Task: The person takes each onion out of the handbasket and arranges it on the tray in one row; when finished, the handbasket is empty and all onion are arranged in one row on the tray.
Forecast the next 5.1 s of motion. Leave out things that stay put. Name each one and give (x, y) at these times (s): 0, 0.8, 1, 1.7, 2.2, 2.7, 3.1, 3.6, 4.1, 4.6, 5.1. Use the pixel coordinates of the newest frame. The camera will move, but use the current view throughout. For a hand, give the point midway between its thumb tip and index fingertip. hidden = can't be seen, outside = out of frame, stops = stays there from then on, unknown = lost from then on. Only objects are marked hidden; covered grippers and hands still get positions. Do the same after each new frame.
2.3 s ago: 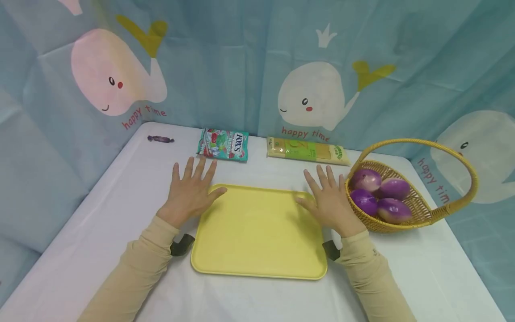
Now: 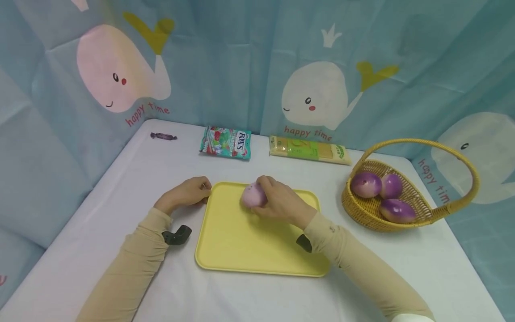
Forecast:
purple and white onion: (254, 197) (222, 188) (223, 188) (225, 195) stops
purple and white onion: (366, 185) (366, 185) (366, 185) (362, 182) (363, 187) (357, 176) (288, 198) (256, 192) stops
purple and white onion: (398, 211) (398, 211) (398, 211) (398, 211) (398, 211) (398, 211) (398, 211) (398, 211) (398, 211) (395, 210) (399, 193)
right hand: (250, 197) (217, 189) (217, 187) (348, 180) (357, 189) (351, 181) (280, 202) (250, 195) (263, 190) (385, 196) (387, 186)

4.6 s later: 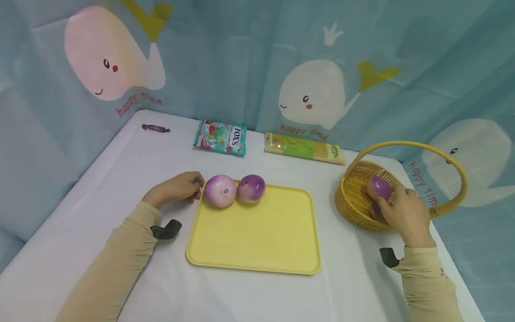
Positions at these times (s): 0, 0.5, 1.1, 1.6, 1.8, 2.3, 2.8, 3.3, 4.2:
purple and white onion: (388, 211) (392, 195) (292, 195) (278, 192) stops
right hand: (378, 196) (380, 187) (286, 197) (273, 192) (270, 192) (343, 174) (370, 183) (375, 179) unknown

